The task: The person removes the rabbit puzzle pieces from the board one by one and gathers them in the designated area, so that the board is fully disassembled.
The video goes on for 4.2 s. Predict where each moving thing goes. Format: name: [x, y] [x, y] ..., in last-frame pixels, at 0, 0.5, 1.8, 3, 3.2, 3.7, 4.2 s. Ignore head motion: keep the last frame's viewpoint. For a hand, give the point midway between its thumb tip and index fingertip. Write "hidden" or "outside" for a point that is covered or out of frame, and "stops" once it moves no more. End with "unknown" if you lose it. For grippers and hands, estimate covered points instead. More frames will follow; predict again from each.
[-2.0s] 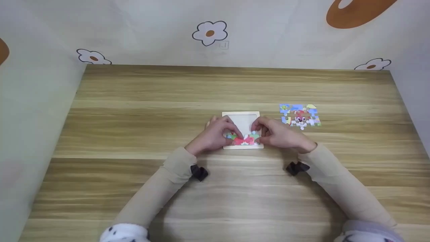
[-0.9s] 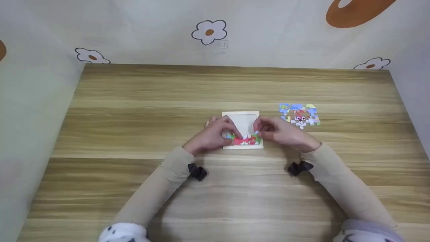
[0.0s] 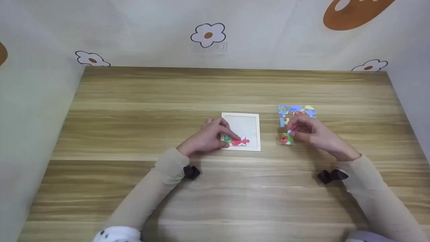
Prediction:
green and orange corner puzzle piece: [287, 138] [303, 137] [318, 136] stops
square wooden puzzle board: [241, 132] [235, 125] stops
left hand: [230, 145] [226, 140] [226, 142] [225, 141] [224, 140] stops
right hand: [286, 135] [302, 132] [316, 130] [313, 133] [303, 133] [274, 132] [254, 135]

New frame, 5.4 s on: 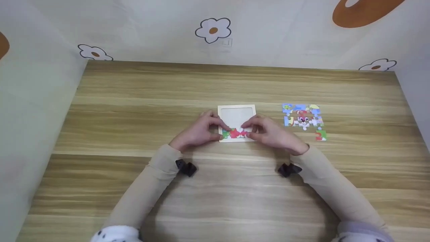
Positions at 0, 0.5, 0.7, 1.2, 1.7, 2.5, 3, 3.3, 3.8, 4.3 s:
red and white puzzle piece: [239, 134] [238, 133] [238, 134] [239, 134] [239, 133] [261, 129] [278, 126] [287, 126] [295, 131] [305, 132]
right hand: [243, 135] [242, 135] [242, 135] [241, 134] [242, 133] [262, 127] [280, 124] [290, 124] [299, 128] [308, 130]

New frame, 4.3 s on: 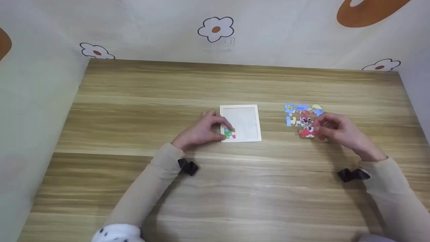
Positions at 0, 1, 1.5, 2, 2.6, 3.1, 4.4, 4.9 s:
right hand: [311, 130] [311, 133] [310, 133] [305, 133] [283, 134] [264, 134] [234, 136] [234, 133]

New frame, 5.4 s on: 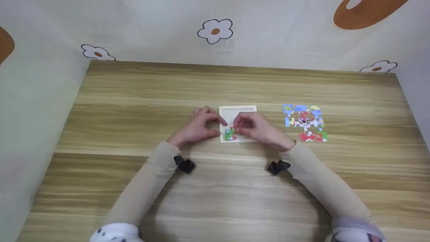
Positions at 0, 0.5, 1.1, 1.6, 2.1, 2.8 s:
green and pink corner puzzle piece: [230, 134] [237, 132] [253, 129] [273, 129] [287, 133] [291, 135]
right hand: [233, 133] [239, 131] [255, 127] [276, 127] [289, 131] [293, 133]

